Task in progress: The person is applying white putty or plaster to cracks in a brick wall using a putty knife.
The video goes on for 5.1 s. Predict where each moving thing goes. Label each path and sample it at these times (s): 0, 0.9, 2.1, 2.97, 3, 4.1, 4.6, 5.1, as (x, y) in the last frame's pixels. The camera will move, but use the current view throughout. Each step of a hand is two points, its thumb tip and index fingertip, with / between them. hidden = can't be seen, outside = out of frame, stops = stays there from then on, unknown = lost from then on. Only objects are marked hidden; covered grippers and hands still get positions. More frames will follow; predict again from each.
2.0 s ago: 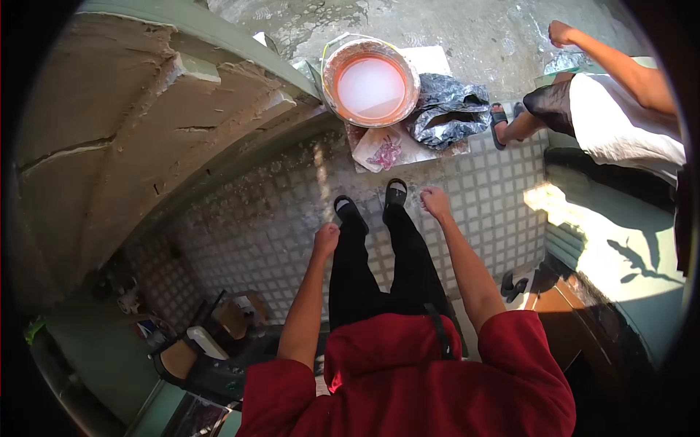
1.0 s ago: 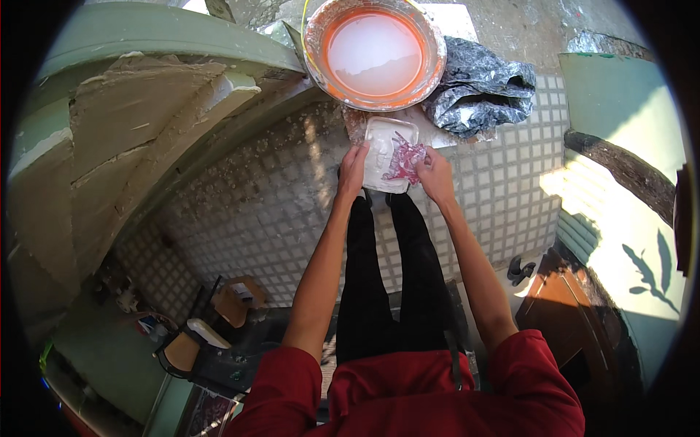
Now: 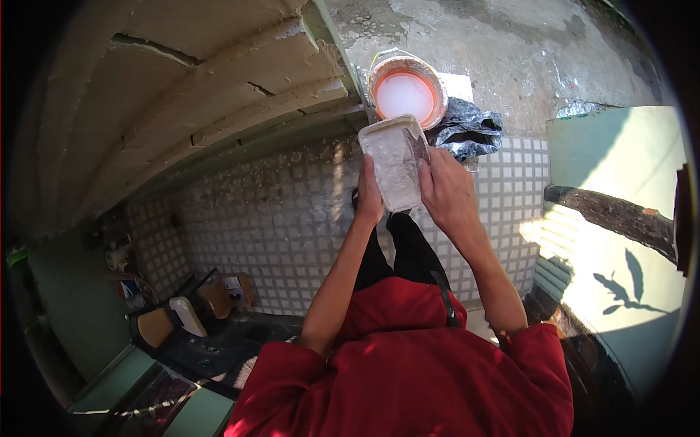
white plastic tub of putty: (395, 163) (341, 189) (388, 163) (396, 133) (396, 133) (404, 135) (332, 172) (273, 217)
red putty scraper: (417, 154) (330, 209) (410, 163) (418, 135) (417, 136) (397, 139) (307, 187) (218, 248)
left hand: (363, 156)/(383, 149) (302, 185)/(331, 169) (362, 149)/(377, 151) (372, 120)/(387, 122) (372, 120)/(387, 121) (372, 136)/(387, 127) (289, 169)/(321, 155) (236, 211)/(263, 195)
right hand: (424, 165)/(426, 158) (346, 197)/(356, 194) (412, 111)/(411, 112) (400, 105)/(409, 114) (402, 108)/(410, 116) (407, 142)/(413, 139) (323, 178)/(329, 166) (240, 238)/(248, 231)

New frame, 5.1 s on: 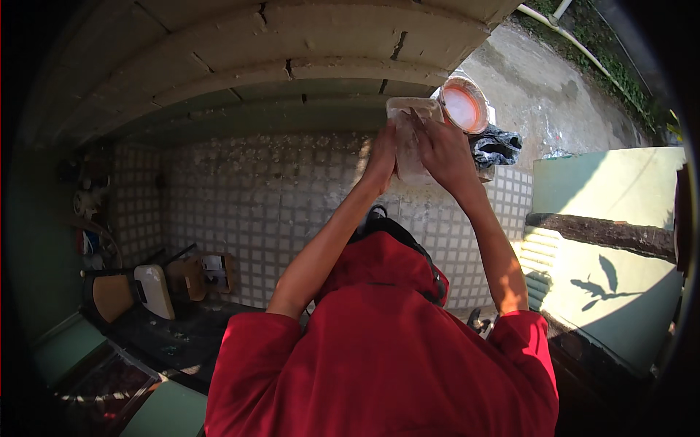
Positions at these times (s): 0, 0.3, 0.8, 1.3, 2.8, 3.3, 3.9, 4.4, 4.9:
white plastic tub of putty: (413, 140) (402, 143) (404, 146) (400, 145) (410, 138) (412, 139) (413, 133) (413, 131) (422, 138)
red putty scraper: (419, 125) (419, 136) (412, 142) (423, 134) (436, 119) (425, 119) (443, 123) (436, 132) (452, 118)
left hand: (388, 120)/(401, 122) (372, 125)/(394, 125) (374, 129)/(394, 130) (370, 129)/(389, 129) (377, 120)/(396, 121) (382, 117)/(398, 122) (382, 115)/(401, 118) (386, 117)/(401, 118) (394, 122)/(409, 123)
right hand: (423, 132)/(425, 130) (422, 134)/(425, 133) (417, 142)/(422, 140) (425, 135)/(428, 136) (437, 116)/(442, 117) (430, 123)/(429, 115) (448, 124)/(449, 125) (438, 135)/(438, 134) (457, 125)/(454, 124)

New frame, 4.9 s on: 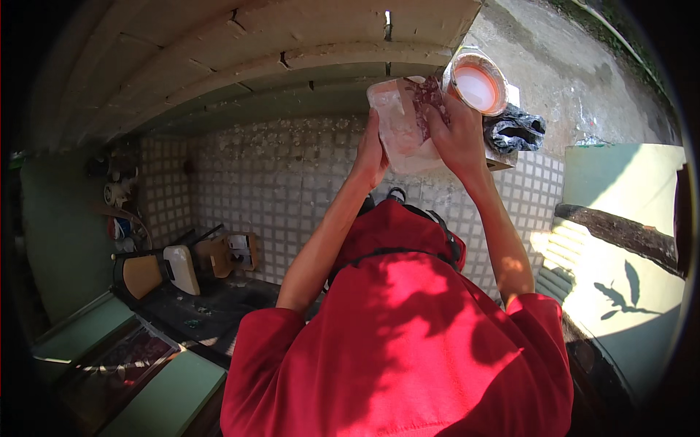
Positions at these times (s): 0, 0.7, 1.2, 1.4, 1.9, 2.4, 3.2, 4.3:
white plastic tub of putty: (406, 125) (417, 135) (412, 140) (402, 140) (356, 122) (322, 120) (288, 121) (286, 121)
red putty scraper: (427, 102) (425, 115) (415, 110) (384, 127) (354, 91) (310, 106) (270, 121) (265, 115)
left hand: (370, 110)/(394, 108) (382, 118)/(402, 116) (374, 122)/(396, 120) (366, 119)/(387, 119) (317, 111)/(341, 104) (291, 106)/(321, 103) (256, 113)/(286, 107) (252, 114)/(281, 110)
right hand: (431, 109)/(431, 108) (432, 120)/(433, 118) (423, 121)/(424, 117) (400, 134)/(401, 129) (362, 104)/(364, 99) (305, 113)/(318, 109) (270, 122)/(281, 119) (264, 121)/(274, 119)

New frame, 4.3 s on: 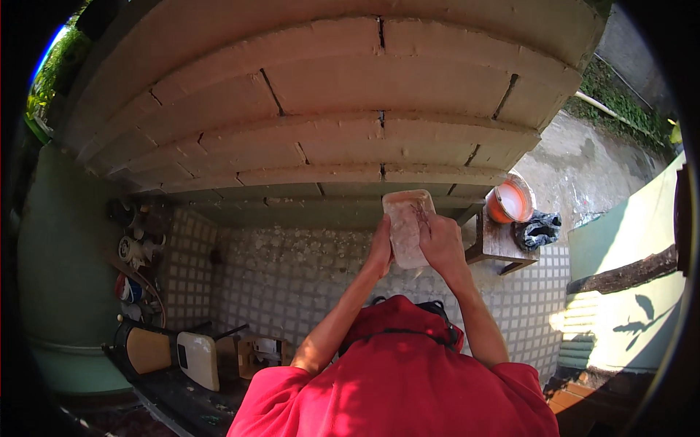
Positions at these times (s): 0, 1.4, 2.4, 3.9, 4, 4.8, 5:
white plastic tub of putty: (410, 227) (401, 231) (352, 228) (192, 255) (190, 253) (176, 210) (177, 206)
red putty scraper: (422, 217) (405, 224) (350, 217) (169, 251) (167, 247) (161, 197) (160, 194)
left hand: (383, 215)/(399, 217) (375, 221)/(394, 220) (322, 231)/(338, 223) (176, 264)/(189, 254) (174, 264)/(186, 253) (161, 211)/(174, 207) (161, 204)/(177, 202)
right hand: (425, 223)/(427, 222) (411, 229)/(413, 229) (357, 218)/(357, 218) (172, 249)/(172, 247) (169, 246)/(170, 244) (160, 201)/(163, 199) (159, 195)/(162, 194)

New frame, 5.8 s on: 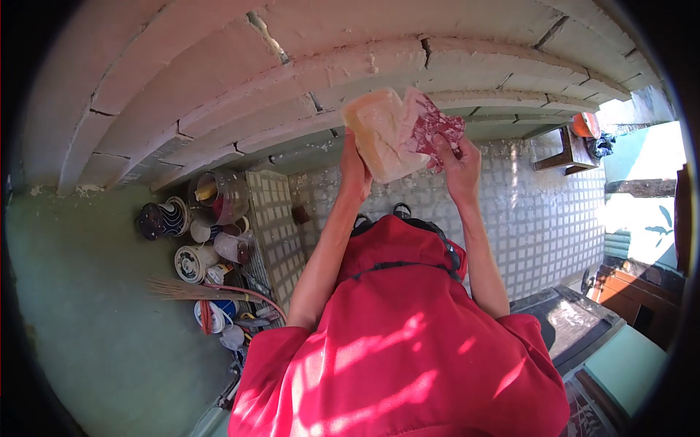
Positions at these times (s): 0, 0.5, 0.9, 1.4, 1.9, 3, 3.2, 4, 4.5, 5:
white plastic tub of putty: (385, 135) (395, 128) (382, 135) (350, 159) (341, 159) (335, 171) (337, 178) (345, 185) (334, 186) (335, 189)
red putty scraper: (431, 128) (460, 113) (461, 79) (412, 71) (440, 66) (454, 93) (449, 84) (461, 96) (446, 74) (444, 68)
left hand: (346, 130)/(364, 126) (360, 121)/(374, 118) (347, 131)/(362, 124) (318, 159)/(331, 149) (310, 161)/(322, 149) (303, 174)/(317, 160) (304, 182)/(318, 166) (314, 187)/(326, 170) (304, 194)/(315, 175) (304, 196)/(314, 177)
right hand: (437, 138)/(433, 136) (463, 126)/(458, 121) (458, 98)/(461, 85) (406, 96)/(411, 76) (430, 89)/(435, 72) (449, 99)/(447, 95) (443, 84)/(442, 83) (452, 98)/(449, 99) (433, 80)/(430, 82) (436, 94)/(443, 72)

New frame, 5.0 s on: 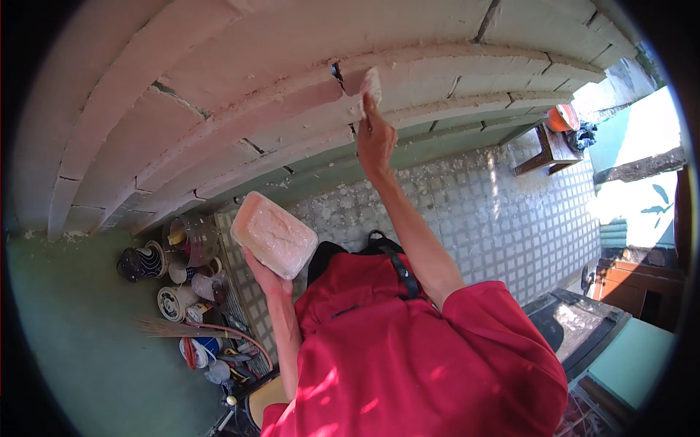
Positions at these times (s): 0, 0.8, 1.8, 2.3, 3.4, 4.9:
white plastic tub of putty: (273, 235) (268, 245) (233, 229) (233, 236) hidden hidden
red putty scraper: (371, 88) (340, 137) (311, 102) (334, 123) (333, 112) (332, 98)
left hand: (242, 246)/(254, 224) (237, 259)/(249, 239) (203, 232)/(219, 215) (201, 241)/(219, 224) unknown
right hand: (367, 119)/(369, 94) (331, 146)/(329, 136) (290, 117)/(287, 115) (324, 130)/(326, 126) (329, 148)/(336, 123) (326, 129)/(328, 110)

